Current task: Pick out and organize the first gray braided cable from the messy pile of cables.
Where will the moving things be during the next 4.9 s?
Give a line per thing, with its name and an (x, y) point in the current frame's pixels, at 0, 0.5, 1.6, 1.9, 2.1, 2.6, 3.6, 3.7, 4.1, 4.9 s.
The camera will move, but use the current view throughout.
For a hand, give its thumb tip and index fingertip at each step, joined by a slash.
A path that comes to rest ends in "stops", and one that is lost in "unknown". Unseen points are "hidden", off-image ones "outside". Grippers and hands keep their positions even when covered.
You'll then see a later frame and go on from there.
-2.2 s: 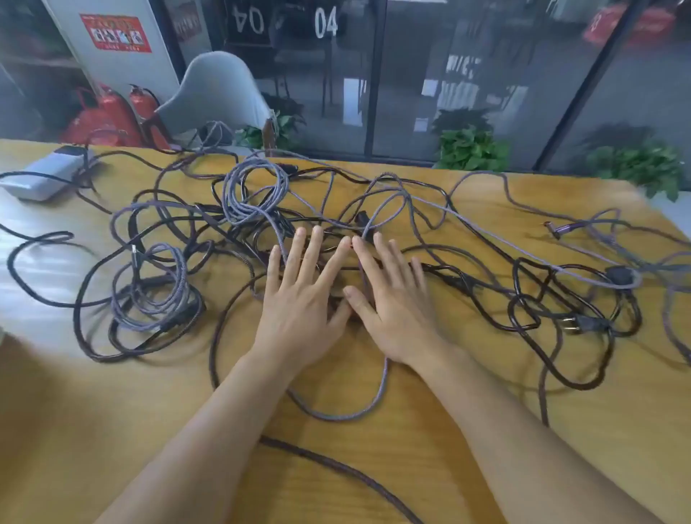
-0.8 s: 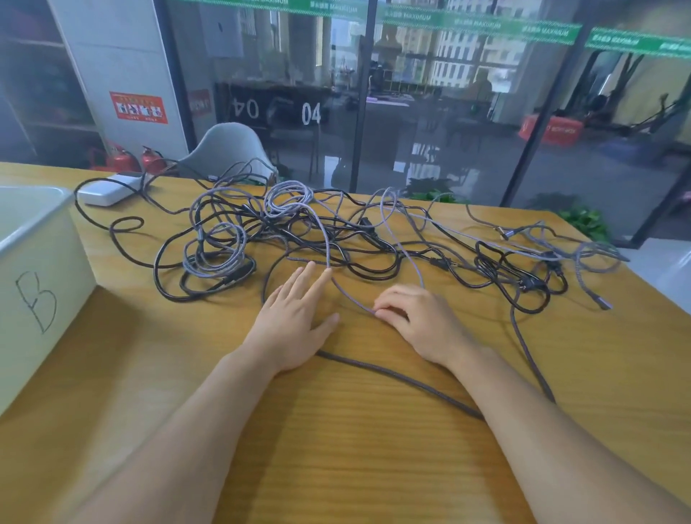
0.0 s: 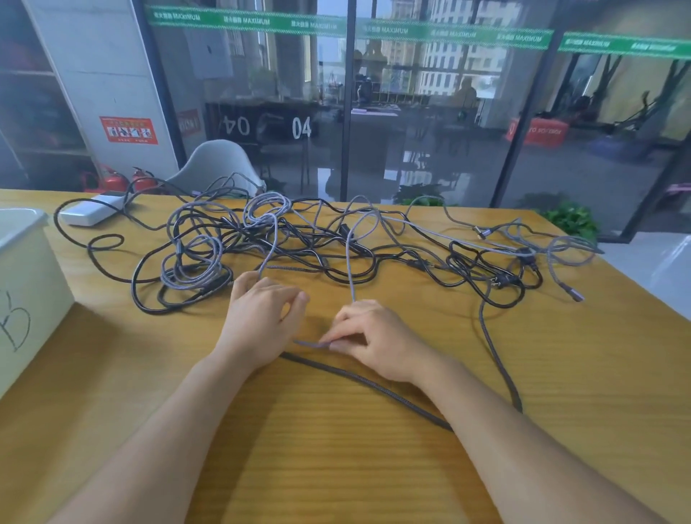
dark gray braided cable with purple connectors: (551, 248) (551, 248) (551, 248) (551, 248) (551, 248) (551, 248) (548, 260) (545, 268) (487, 291) (443, 221)
black power cord with plug: (486, 270) (486, 270) (461, 283) (435, 281) (436, 282) (453, 285) (466, 281) (459, 282) (394, 315) (394, 315)
left hand: (301, 292)/(301, 307) (321, 313)/(316, 288) (337, 306)/(332, 278) (350, 317)/(342, 282) (348, 317)/(339, 280) (460, 287)/(448, 254) (489, 291)/(505, 254) (474, 287)/(499, 251) (416, 272)/(428, 272) (416, 217)/(394, 181)
right hand: (328, 343)/(320, 340) (403, 287)/(403, 262) (404, 278)/(422, 252) (373, 292)/(371, 269) (391, 274)/(386, 255) (497, 282)/(496, 265) (528, 284)/(514, 268) (503, 282)/(496, 271) (474, 284)/(483, 254) (494, 219)/(480, 253)

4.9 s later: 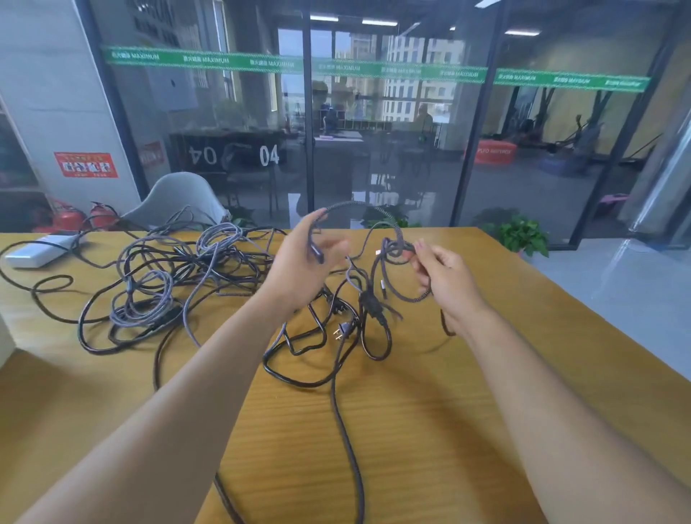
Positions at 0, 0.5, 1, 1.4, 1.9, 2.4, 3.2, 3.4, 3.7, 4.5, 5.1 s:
dark gray braided cable with purple connectors: (389, 243) (362, 216) (298, 258) (279, 208) (323, 200) (282, 201) (332, 202) (332, 200) (348, 226) (300, 258) (371, 314)
left hand: (348, 245)/(329, 213) (342, 203)/(362, 220) (291, 233)/(298, 236) (267, 226)/(259, 211) (255, 196)/(279, 238) (218, 181)/(230, 203) (287, 181)/(299, 183) (284, 194)/(290, 201) (256, 253)/(263, 250) (299, 241)/(309, 240) (227, 234)/(233, 228)
right hand: (419, 242)/(412, 272) (386, 208)/(380, 203) (339, 227)/(335, 196) (324, 217)/(334, 232) (369, 194)/(370, 212) (382, 214)/(379, 219) (332, 177)/(302, 199) (324, 172)/(317, 173) (376, 156)/(361, 135) (290, 251)/(292, 254) (419, 220)/(399, 222)

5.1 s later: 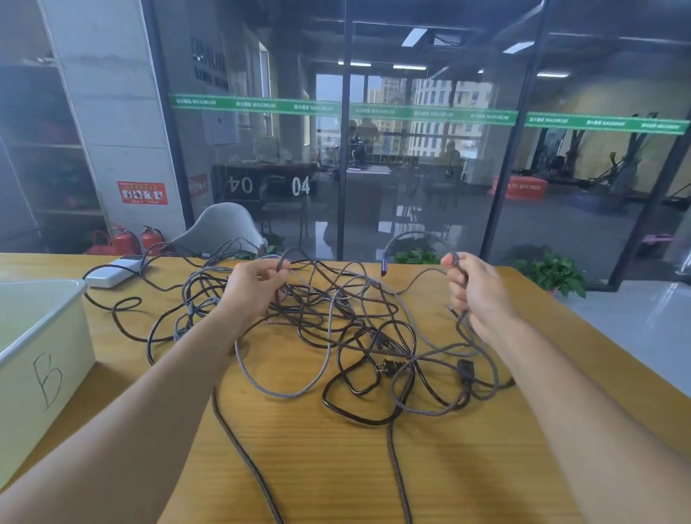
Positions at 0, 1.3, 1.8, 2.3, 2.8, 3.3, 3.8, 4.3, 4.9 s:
dark gray braided cable with purple connectors: (416, 351) (355, 351) (373, 357) (337, 335) (307, 338) (328, 355) (347, 340) (340, 335) (321, 335)
left hand: (286, 270)/(293, 264) (301, 293)/(336, 318) (328, 300)/(353, 338) (308, 306)/(345, 317) (297, 294)/(316, 310) (302, 293)/(292, 325) (336, 325)/(316, 354) (327, 319)/(328, 355) (302, 306)/(310, 331)
right hand: (464, 265)/(444, 265) (356, 334)/(370, 343) (382, 299)/(388, 320) (346, 319)/(335, 318) (315, 355)/(312, 372) (347, 342)/(359, 338) (360, 318)/(382, 338) (354, 324)/(349, 320) (343, 338)/(347, 336)

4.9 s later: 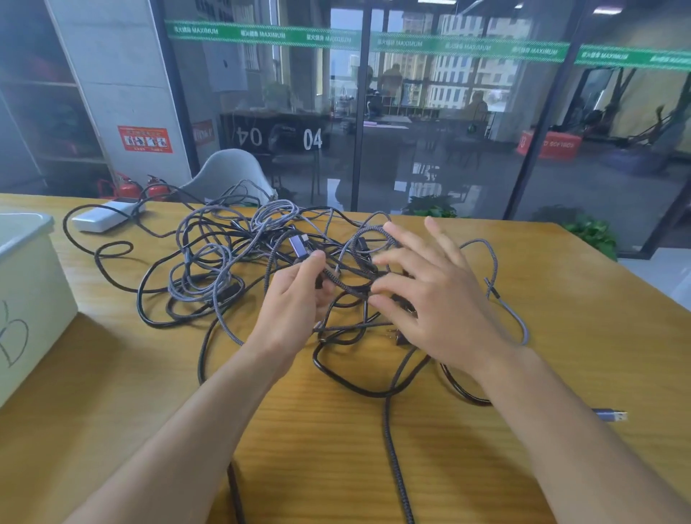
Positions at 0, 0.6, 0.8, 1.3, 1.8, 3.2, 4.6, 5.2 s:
dark gray braided cable with purple connectors: (343, 290) (326, 287) (314, 319) (333, 335) (346, 332) (381, 315) (291, 315) (317, 311)
left hand: (321, 252)/(330, 284) (306, 254)/(317, 283) (303, 251)/(326, 281) (335, 256)/(318, 287) (321, 249)/(298, 283) (387, 308)/(361, 342) (270, 237)/(305, 267) (325, 240)/(318, 283)
right hand: (373, 294)/(377, 293) (381, 303)/(376, 291) (332, 339)/(347, 333) (341, 359)/(360, 348) (363, 325)/(343, 322) (403, 277)/(394, 294) (336, 359)/(335, 385) (348, 353)/(396, 368)

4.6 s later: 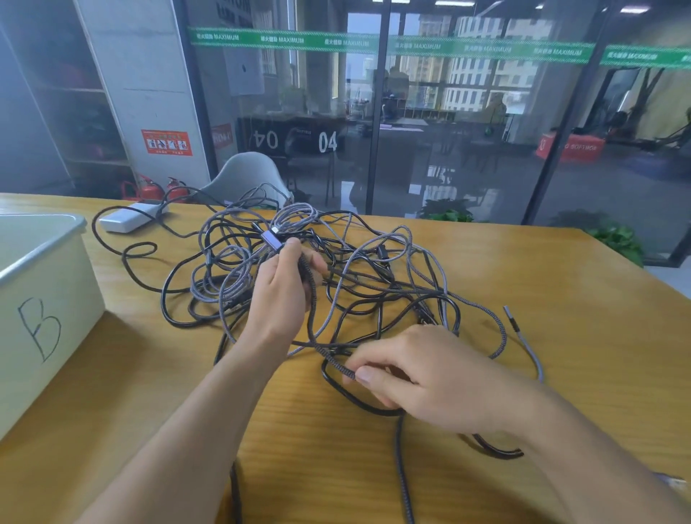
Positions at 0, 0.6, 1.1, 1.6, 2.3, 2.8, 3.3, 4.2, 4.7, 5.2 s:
dark gray braided cable with purple connectors: (313, 319) (339, 316) (333, 326) (345, 323) (405, 314) (402, 313) (378, 312) (384, 301) (362, 303) (339, 289)
left hand: (292, 241)/(327, 271) (349, 245)/(342, 288) (341, 248)/(335, 291) (352, 249)/(346, 298) (406, 296)/(378, 337) (404, 312)/(382, 353) (385, 272)/(388, 331) (374, 267)/(385, 330) (360, 280)/(355, 324) (330, 260)/(345, 292)
right hand: (358, 365)/(356, 391) (369, 359)/(417, 375) (396, 408)/(405, 388) (391, 351)/(409, 357) (414, 294)/(447, 307) (424, 276)/(447, 318) (397, 286)/(404, 324) (409, 271)/(413, 306) (371, 304)/(391, 328) (379, 320)/(405, 358)

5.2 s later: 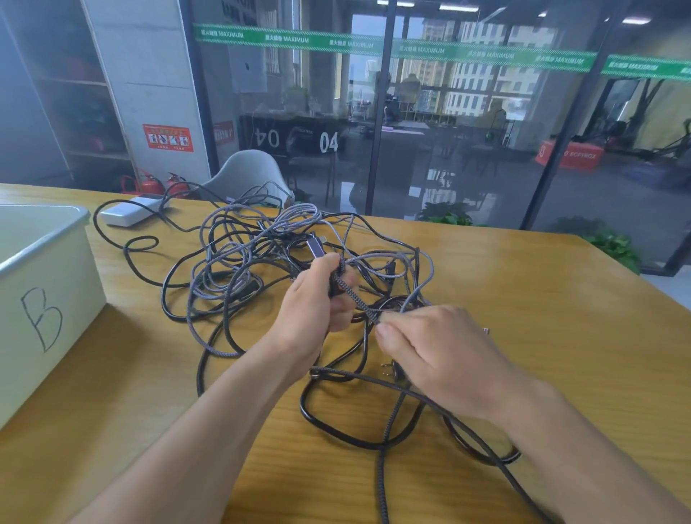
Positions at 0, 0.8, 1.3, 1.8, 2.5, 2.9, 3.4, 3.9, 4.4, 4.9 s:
dark gray braided cable with purple connectors: (343, 287) (361, 295) (326, 279) (326, 275) (305, 264) (310, 268) (332, 283) (351, 293) (347, 293) (341, 290)
light gray cable: (362, 261) (362, 261) (387, 290) (389, 282) (383, 283) (378, 292) (378, 274) (397, 285) (424, 278) (426, 284)
left hand: (334, 258)/(349, 290) (365, 264)/(368, 300) (326, 248)/(325, 281) (326, 247)/(324, 279) (304, 240)/(305, 270) (310, 244)/(311, 275) (334, 261)/(334, 292) (351, 271)/(350, 303) (347, 269)/(348, 300) (343, 269)/(341, 298)
right hand: (382, 319)/(407, 357) (349, 348)/(357, 359) (405, 361)/(392, 319) (412, 338)/(401, 310) (409, 338)/(413, 329) (413, 335)/(414, 341) (391, 324)/(363, 322) (376, 329)/(383, 340) (446, 256)/(443, 254) (413, 292)/(411, 295)

